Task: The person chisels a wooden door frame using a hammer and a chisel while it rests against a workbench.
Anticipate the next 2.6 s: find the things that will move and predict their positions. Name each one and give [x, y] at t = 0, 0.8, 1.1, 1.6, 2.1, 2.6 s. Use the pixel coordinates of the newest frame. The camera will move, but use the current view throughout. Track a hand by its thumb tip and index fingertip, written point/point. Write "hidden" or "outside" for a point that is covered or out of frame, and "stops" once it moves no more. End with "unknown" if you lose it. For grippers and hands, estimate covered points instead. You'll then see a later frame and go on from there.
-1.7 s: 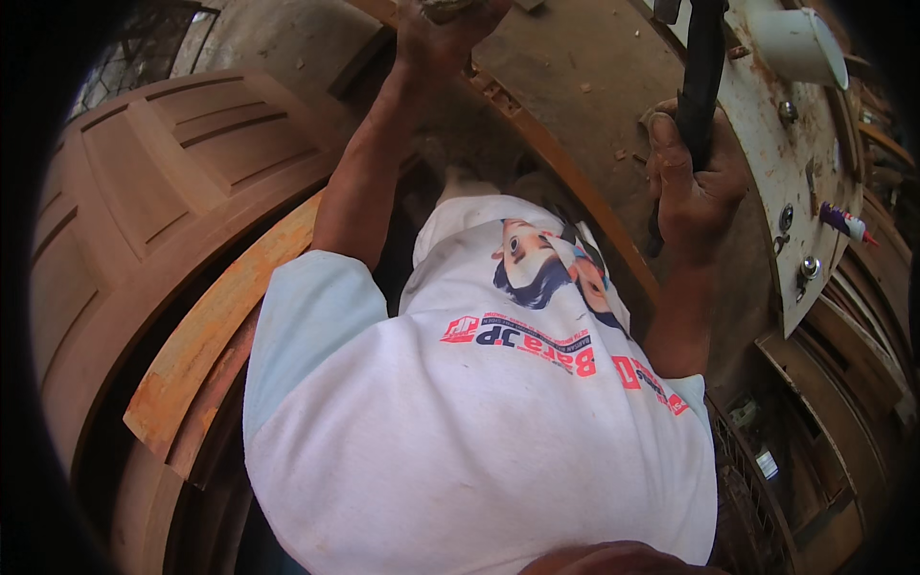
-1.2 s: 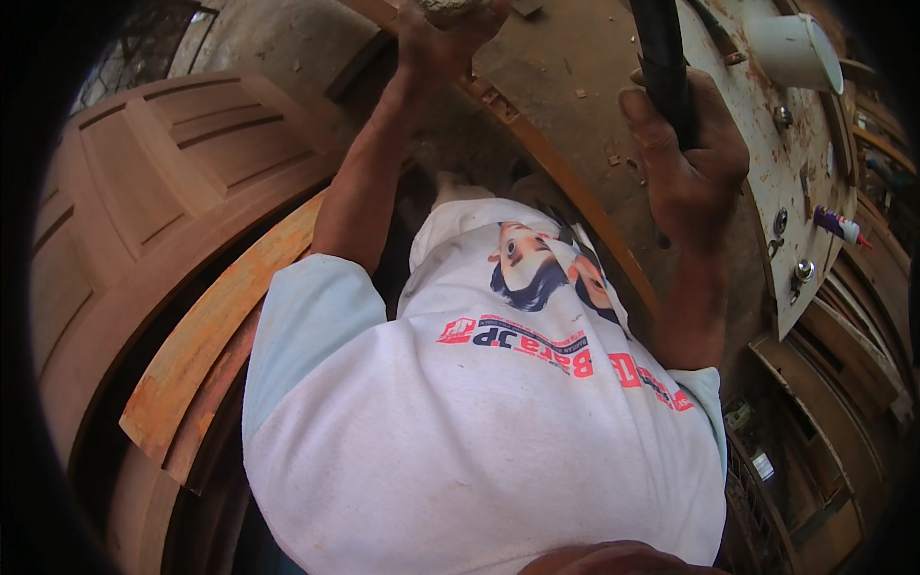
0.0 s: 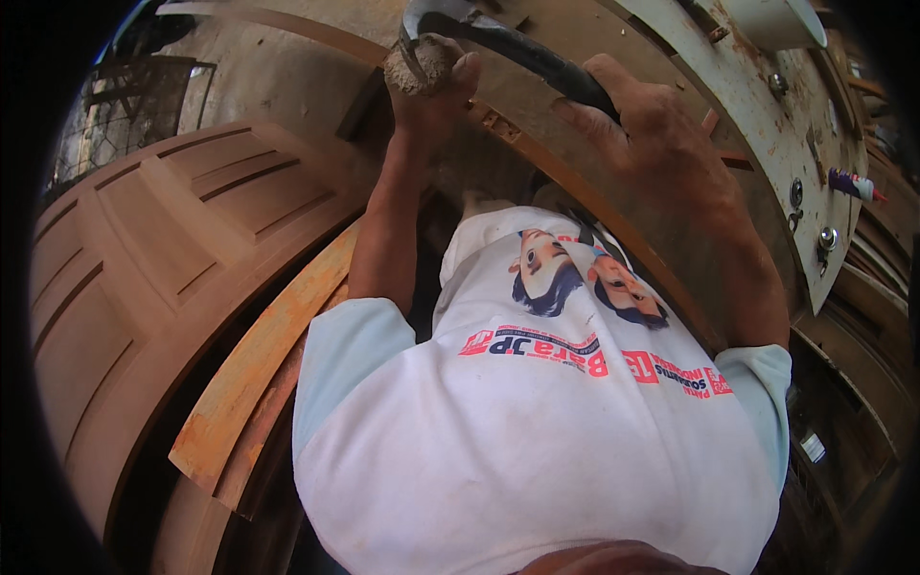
claw hammer with black handle: [535, 60] [584, 119] [596, 136] [584, 131] [585, 128] outside
wooden-handled chisel: [421, 72] [343, 70] [355, 88] [384, 63] [352, 65] [379, 41]
left hand: [475, 60]/[463, 62] [320, 37]/[322, 50] [373, 49]/[367, 58] [372, 22]/[380, 38] [360, 29]/[365, 50] [407, 2]/[391, 14]
right hand: [566, 109]/[587, 88] [594, 166]/[612, 167] [610, 176]/[627, 179] [602, 173]/[617, 171] [605, 170]/[620, 168] [592, 29]/[604, 14]

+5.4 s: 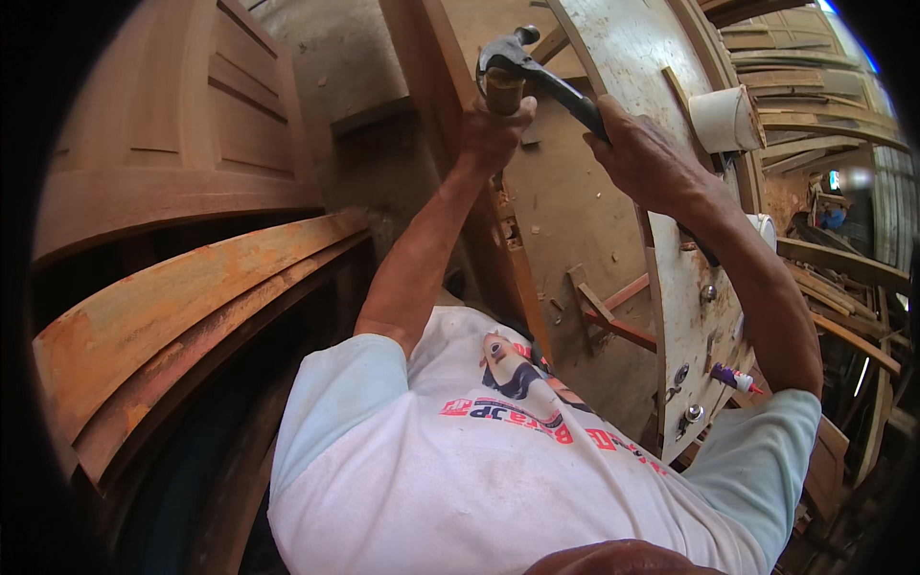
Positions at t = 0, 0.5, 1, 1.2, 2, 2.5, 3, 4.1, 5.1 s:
claw hammer with black handle: [572, 101] [590, 78] [691, 118] [591, 100] [588, 262] [573, 287] [572, 298] [605, 225] [617, 233]
wooden-handled chisel: [502, 98] [500, 90] [509, 97] [503, 92] [503, 118] [487, 149] [490, 146] [516, 156] [535, 155]
left hand: [530, 103]/[515, 108] [530, 100]/[518, 106] [525, 101]/[512, 94] [526, 102]/[518, 91] [548, 137]/[528, 125] [501, 103]/[486, 117] [529, 123]/[515, 137] [552, 158]/[541, 128] [574, 185]/[559, 149]
right hand: [609, 101]/[625, 105] [621, 80]/[624, 77] [629, 27]/[646, 30] [599, 138]/[620, 133] [585, 285]/[590, 294] [572, 310]/[577, 318] [571, 321]/[578, 327] [615, 264]/[630, 245] [608, 279]/[623, 278]

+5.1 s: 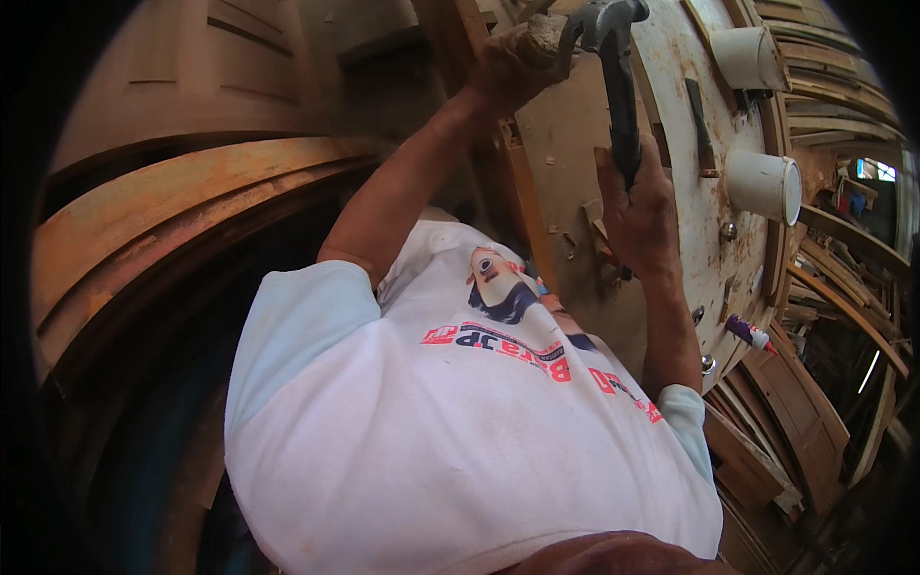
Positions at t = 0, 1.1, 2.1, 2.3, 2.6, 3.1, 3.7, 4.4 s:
claw hammer with black handle: [621, 112] [593, 216] [615, 72] [587, 60] [572, 78] [627, 72] [613, 122] [560, 216]
wooden-handled chisel: [535, 46] [508, 55] [480, 40] [476, 45] [501, 52] [527, 43] [525, 49] [566, 43]
left hand: [578, 76]/[561, 43] [530, 5]/[518, 12] [512, 38]/[502, 37] [517, 50]/[505, 45] [548, 52]/[534, 38] [559, 59]/[551, 38] [565, 70]/[556, 46] [584, 26]/[578, 30]
right hand: [612, 161]/[630, 164] [580, 244]/[582, 249] [602, 129]/[626, 106] [602, 120]/[627, 104] [602, 133]/[626, 127] [640, 125]/[660, 127] [583, 171]/[602, 175] [537, 246]/[560, 251]

